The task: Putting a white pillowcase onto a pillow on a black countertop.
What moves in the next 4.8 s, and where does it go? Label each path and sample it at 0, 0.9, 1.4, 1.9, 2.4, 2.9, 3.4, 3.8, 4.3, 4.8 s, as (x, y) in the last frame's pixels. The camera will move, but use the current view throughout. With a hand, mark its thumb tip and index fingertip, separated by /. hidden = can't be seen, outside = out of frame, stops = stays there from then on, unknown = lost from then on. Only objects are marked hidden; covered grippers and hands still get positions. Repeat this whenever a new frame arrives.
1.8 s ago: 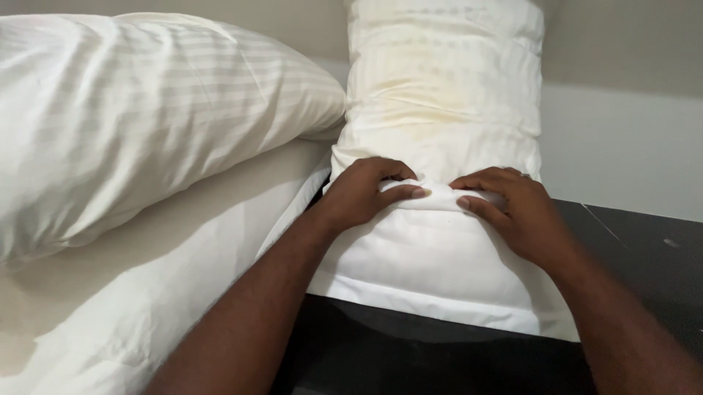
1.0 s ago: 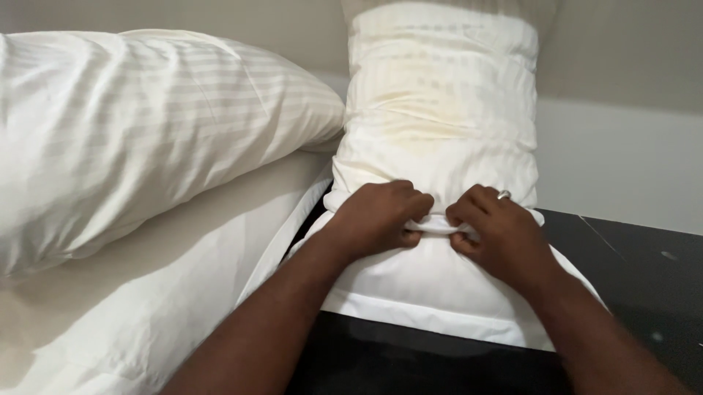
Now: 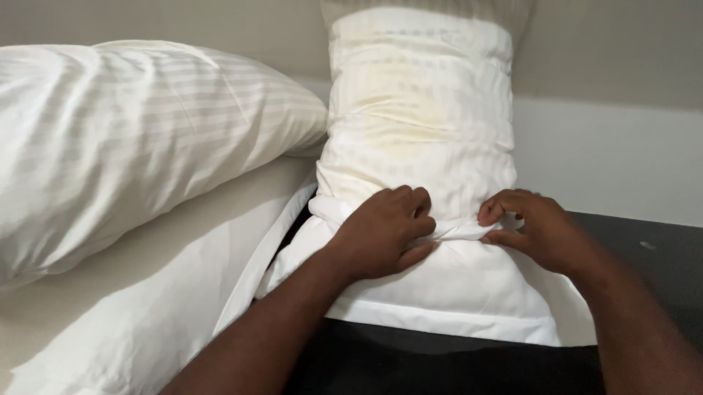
plain white pillowcase: (439, 279) (434, 275) (420, 266) (418, 263) (422, 262) (423, 260) (425, 256) (423, 255) (422, 256) (423, 261)
left hand: (429, 252)/(422, 238) (414, 241)/(403, 234) (311, 225)/(336, 200) (319, 219)/(320, 193) (325, 222)/(325, 196) (328, 217)/(332, 196) (333, 210)/(336, 202) (336, 211)/(333, 195) (331, 212)/(324, 190) (359, 197)/(352, 191)
right hand: (480, 241)/(487, 227) (497, 251)/(501, 236) (504, 239)/(501, 221) (510, 236)/(503, 214) (514, 248)/(513, 221) (507, 238)/(509, 214) (515, 226)/(513, 213) (525, 218)/(528, 210) (515, 222)/(524, 210) (508, 221)/(521, 207)

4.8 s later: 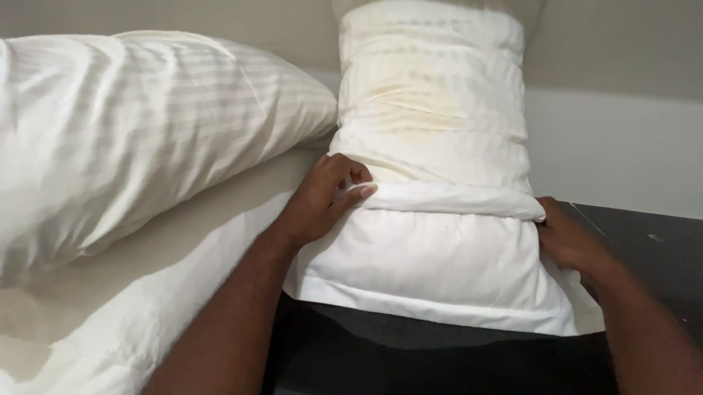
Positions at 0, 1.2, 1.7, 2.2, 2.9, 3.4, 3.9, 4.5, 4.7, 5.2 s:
plain white pillowcase: (433, 255) (425, 266) (430, 273) (415, 269) (416, 263) (419, 280) (427, 273) (434, 270) (436, 270) (435, 264)
left hand: (371, 189)/(365, 183) (404, 243)/(403, 199) (408, 247)/(409, 223) (386, 234)/(379, 207) (375, 234)/(370, 208) (372, 244)/(370, 232) (325, 236)/(344, 216) (320, 228)/(334, 208) (319, 229)/(332, 210) (327, 231)/(340, 207)
right hand: (519, 216)/(533, 203) (438, 251)/(446, 196) (435, 253)/(434, 218) (441, 246)/(449, 218) (454, 245)/(462, 223) (456, 257)/(455, 247) (512, 261)/(510, 238) (537, 259)/(532, 235) (537, 258)/(534, 241) (535, 247)/(535, 240)

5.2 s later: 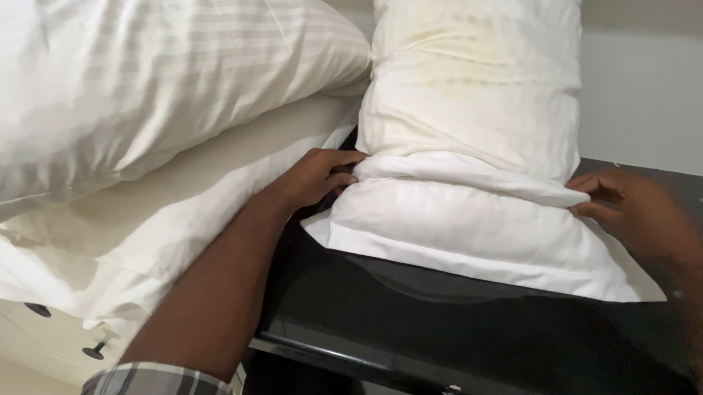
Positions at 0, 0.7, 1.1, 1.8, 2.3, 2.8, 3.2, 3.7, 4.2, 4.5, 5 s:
plain white pillowcase: (464, 222) (468, 225) (468, 224) (467, 223) (462, 223) (465, 230) (469, 231) (464, 241) (475, 249) (469, 247) (474, 241)
left hand: (354, 181)/(367, 157) (353, 188)/(366, 165) (359, 193)/(365, 165) (373, 194)/(368, 171) (371, 174)/(365, 160) (414, 200)/(411, 170) (424, 195)/(423, 164) (434, 208)/(430, 183) (436, 223)/(439, 213) (383, 196)/(376, 195) (337, 197)/(358, 183)
right hand: (576, 210)/(576, 202) (577, 222)/(592, 211) (575, 228)/(589, 218) (553, 234)/(577, 202) (550, 229)/(566, 209) (553, 228)/(563, 206) (550, 228)/(555, 195) (510, 226)/(521, 203) (505, 242)/(518, 221) (541, 234)/(550, 213) (600, 224)/(582, 213)

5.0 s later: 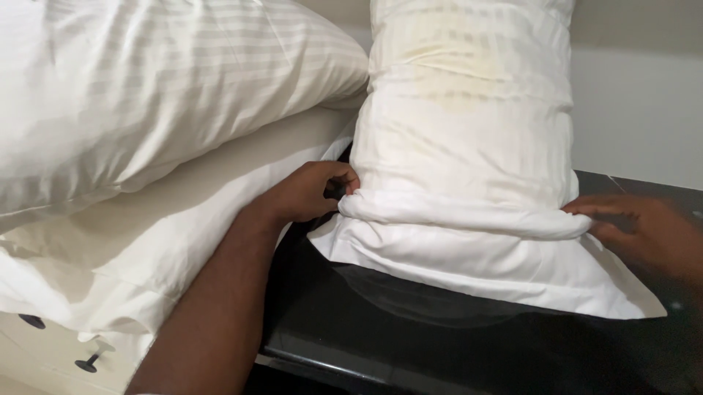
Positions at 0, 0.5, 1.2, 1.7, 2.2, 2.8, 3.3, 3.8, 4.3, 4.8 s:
white striped pillow with yellow stain: (466, 113) (466, 113) (472, 100) (475, 82) (469, 90) (481, 92) (484, 100) (499, 67) (463, 92) (463, 92)
plain white pillowcase: (466, 247) (467, 246) (475, 237) (472, 210) (458, 224) (475, 235) (475, 262) (467, 210) (456, 205) (461, 208)
left hand: (332, 205)/(352, 191) (341, 224)/(351, 195) (359, 208)/(363, 187) (358, 179)/(349, 163) (333, 187)/(322, 171) (345, 173)/(373, 168) (388, 186)/(368, 148) (392, 128)/(374, 93) (384, 132)/(360, 108) (433, 183)/(430, 161)
right hand: (588, 229)/(570, 219) (573, 238)/(566, 213) (582, 228)/(581, 204) (584, 207)/(590, 200) (552, 219)/(561, 204) (588, 182)/(567, 198) (543, 200)/(578, 162) (539, 152)/(588, 99) (535, 159)/(547, 144) (493, 180)/(488, 171)

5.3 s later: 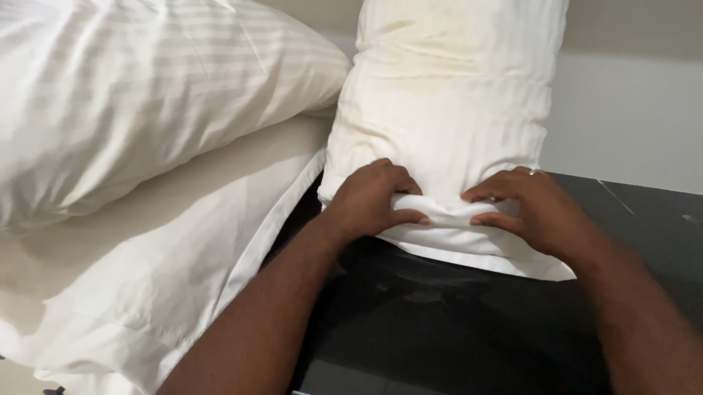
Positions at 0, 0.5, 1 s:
left hand: (424, 223)/(417, 199) (414, 228)/(419, 206) (429, 232)/(433, 223)
right hand: (470, 223)/(468, 198) (470, 237)/(470, 209) (476, 234)/(474, 216)

